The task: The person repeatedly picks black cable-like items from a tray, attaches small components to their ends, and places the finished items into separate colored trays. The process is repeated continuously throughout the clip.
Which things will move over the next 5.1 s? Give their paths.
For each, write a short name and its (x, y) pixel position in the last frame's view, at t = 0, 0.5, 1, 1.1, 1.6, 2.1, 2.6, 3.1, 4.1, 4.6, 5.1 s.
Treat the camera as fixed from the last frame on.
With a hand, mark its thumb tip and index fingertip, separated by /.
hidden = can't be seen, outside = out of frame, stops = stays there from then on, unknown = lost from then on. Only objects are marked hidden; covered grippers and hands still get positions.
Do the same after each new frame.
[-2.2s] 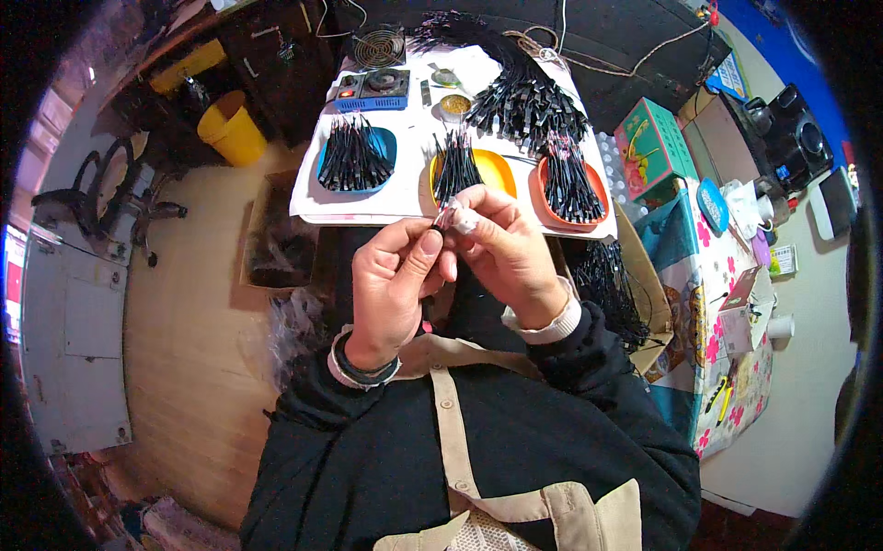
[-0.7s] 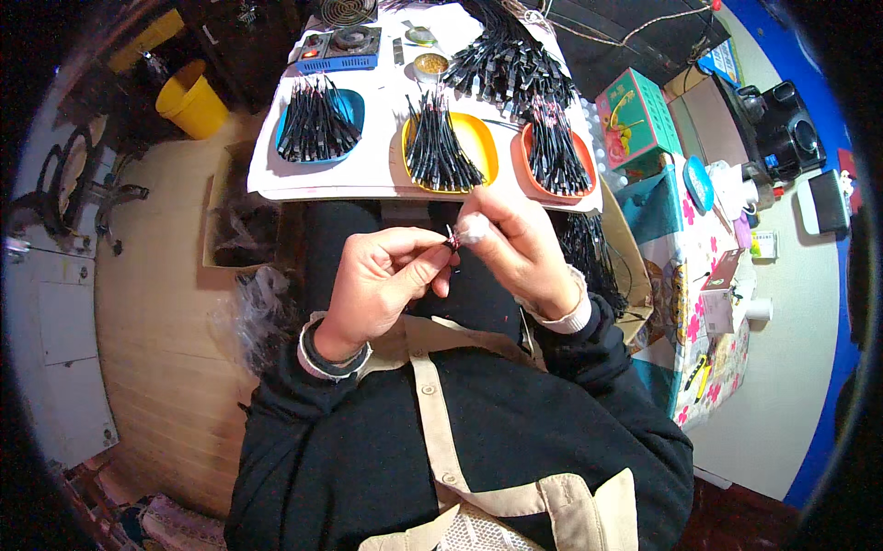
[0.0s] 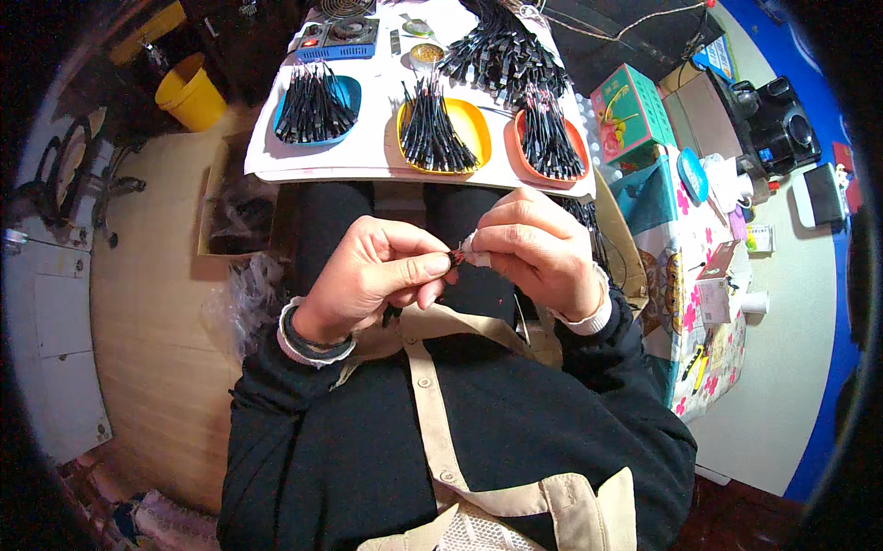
black cable bundle with stripped wire ends: (454, 256) (454, 239) (455, 250) (452, 248) (453, 263) (457, 267) (458, 267) (453, 268) (430, 282) (448, 285) (449, 283)
left hand: (443, 259)/(455, 269) (443, 250)/(447, 236) (446, 263)/(451, 252) (443, 261)/(449, 254) (442, 276)/(450, 269) (445, 280)/(447, 263) (448, 278)/(454, 271) (441, 275)/(452, 275) (421, 282)/(431, 283) (432, 282)/(444, 277) (435, 281)/(444, 276)
right hand: (475, 260)/(472, 242) (477, 244)/(480, 222) (475, 242)/(466, 247) (472, 252)/(468, 246) (517, 221)/(516, 215) (473, 271)/(475, 257) (477, 270)/(478, 256) (475, 275)/(476, 247) (488, 257)/(488, 231) (455, 265)/(445, 282) (456, 287)/(456, 283)

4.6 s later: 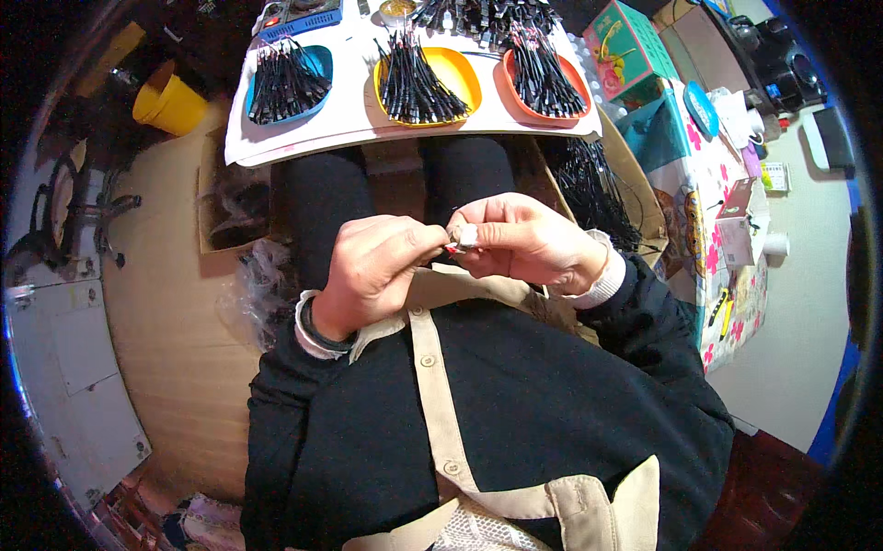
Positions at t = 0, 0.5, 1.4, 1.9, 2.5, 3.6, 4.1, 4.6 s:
black cable bundle with stripped wire ends: (448, 245) (450, 243) (444, 209) (444, 142) (317, 124) (314, 114) (287, 155) (276, 163)
left hand: (431, 244)/(443, 237) (435, 243)/(444, 236) (427, 212)/(438, 208) (433, 145)/(441, 140) (388, 16)/(385, 12) (366, 5)/(361, 2) (293, 3)/(291, 1) (294, 6)/(296, 8)
right hand: (454, 222)/(445, 243) (457, 246)/(458, 242) (460, 208)/(454, 187) (457, 134)/(452, 127) (400, 232)/(387, 226) stops

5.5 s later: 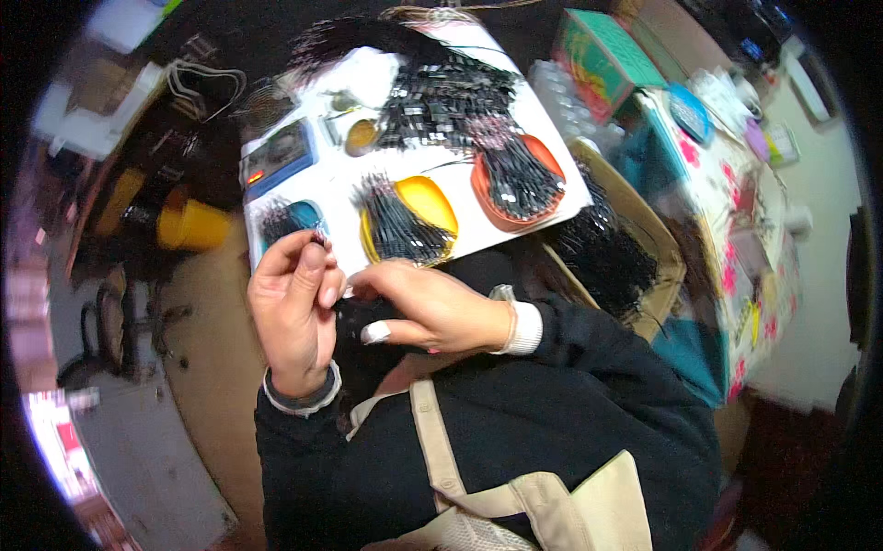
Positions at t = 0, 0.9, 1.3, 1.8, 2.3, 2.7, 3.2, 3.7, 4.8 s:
short black cable: hidden hidden hidden (263, 216) (305, 253) (353, 300) (371, 293) (384, 294) (387, 302)
short black cable: hidden hidden hidden (404, 204) (398, 216) (371, 300) hidden hidden hidden
left hand: (308, 253)/(316, 231) (289, 261)/(286, 256) (301, 209)/(291, 217) (272, 217)/(269, 225) (299, 257)/(316, 249) (342, 288)/(347, 279) (369, 299)/(377, 289) (380, 302)/(384, 295) (375, 308)/(378, 302)
right hand: (377, 333)/(363, 288) (599, 185)/(608, 192) (588, 187)/(589, 184) (409, 196)/(419, 193) (408, 233)/(416, 230) (396, 325)/(402, 311) (410, 303)/(413, 294) (406, 275)/(404, 266) (400, 295)/(398, 285)

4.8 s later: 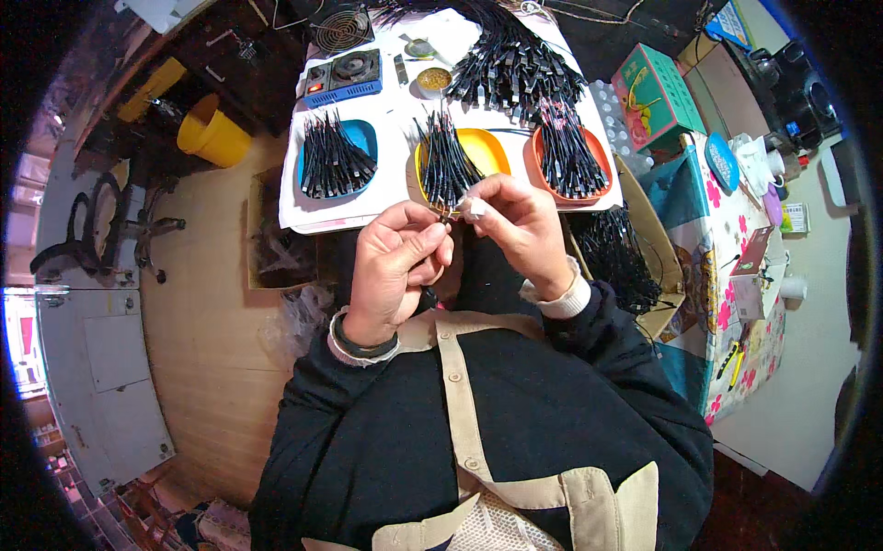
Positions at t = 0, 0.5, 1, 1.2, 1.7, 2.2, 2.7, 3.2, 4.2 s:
short black cable: (446, 220) (453, 226) (463, 228) (460, 226) (463, 222) (454, 257) (457, 272) (461, 273) (466, 287)
short black cable: hidden hidden hidden hidden (584, 141) (588, 136) (463, 273) hidden hidden
left hand: (431, 223)/(435, 219) (443, 233)/(444, 229) (450, 233)/(460, 227) (450, 231)/(461, 231) (462, 221)/(469, 224) (453, 211)/(464, 212) (451, 245)/(467, 233) (455, 279)/(463, 268) (458, 290)/(469, 280)
right hand: (464, 216)/(462, 208) (467, 210)/(459, 205) (473, 212)/(457, 211) (476, 216)/(463, 216) (581, 151)/(582, 148) (586, 144)/(592, 146) (471, 287)/(474, 280) (472, 277)/(476, 265) (486, 285)/(480, 277)

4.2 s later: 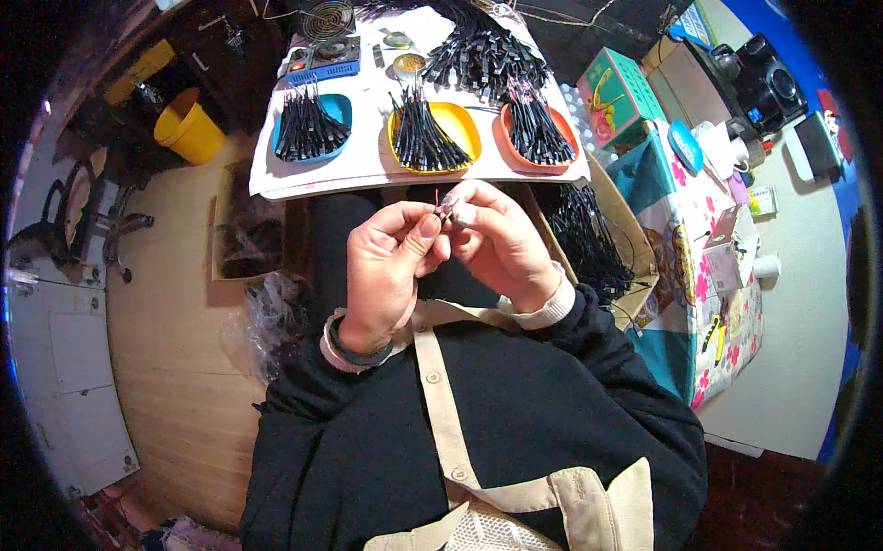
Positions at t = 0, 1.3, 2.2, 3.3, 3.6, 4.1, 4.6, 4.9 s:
short black cable: (440, 216) (401, 189) (375, 191) (409, 187) (407, 189) (397, 174) (459, 207) (450, 208)
long black USB cable: hidden (472, 30) (488, 101) (441, 294) (436, 190) (437, 179) hidden hidden
left hand: (432, 219)/(443, 212) (397, 194)/(406, 197) (367, 147)/(379, 140) (404, 198)/(411, 183) (406, 200)/(417, 187) (397, 181)/(405, 167) (448, 213)/(463, 201) (441, 212)/(458, 206)
right hand: (461, 211)/(454, 205) (478, 28)/(490, 27) (496, 44)/(500, 59) (437, 171)/(431, 167) (459, 188)/(453, 167) (484, 186)/(475, 162) (480, 209)/(481, 198) (480, 200)/(473, 199)

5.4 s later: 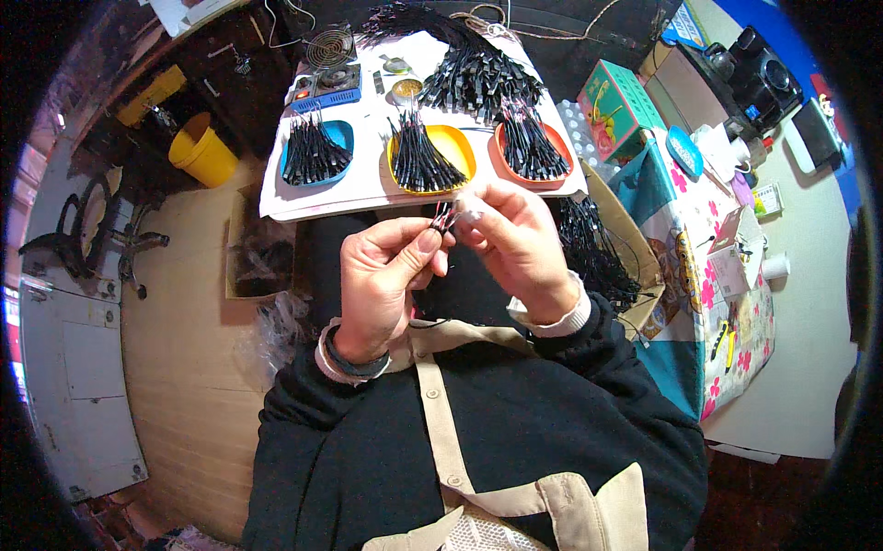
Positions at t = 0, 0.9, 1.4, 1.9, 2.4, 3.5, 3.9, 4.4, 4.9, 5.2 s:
short black cable: (439, 226) (448, 230) (437, 249) (433, 269) (444, 268) (447, 273) (447, 276) (444, 296) (435, 294) (439, 303)
left hand: (430, 232)/(445, 230) (438, 234)/(451, 233) (430, 242)/(440, 248) (425, 268)/(433, 283) (436, 273)/(435, 284) (435, 280)/(442, 270) (432, 288)/(439, 271) (435, 303)/(442, 300) (418, 292)/(435, 286) (423, 300)/(438, 296)
right hand: (465, 209)/(454, 209) (451, 213)/(443, 205) (431, 230)/(450, 235) (467, 269)/(452, 238) (465, 274)/(463, 259) (470, 277)/(466, 262) (455, 272)/(455, 278) (462, 302)/(458, 288) (472, 284)/(466, 257) (458, 303)/(457, 285)

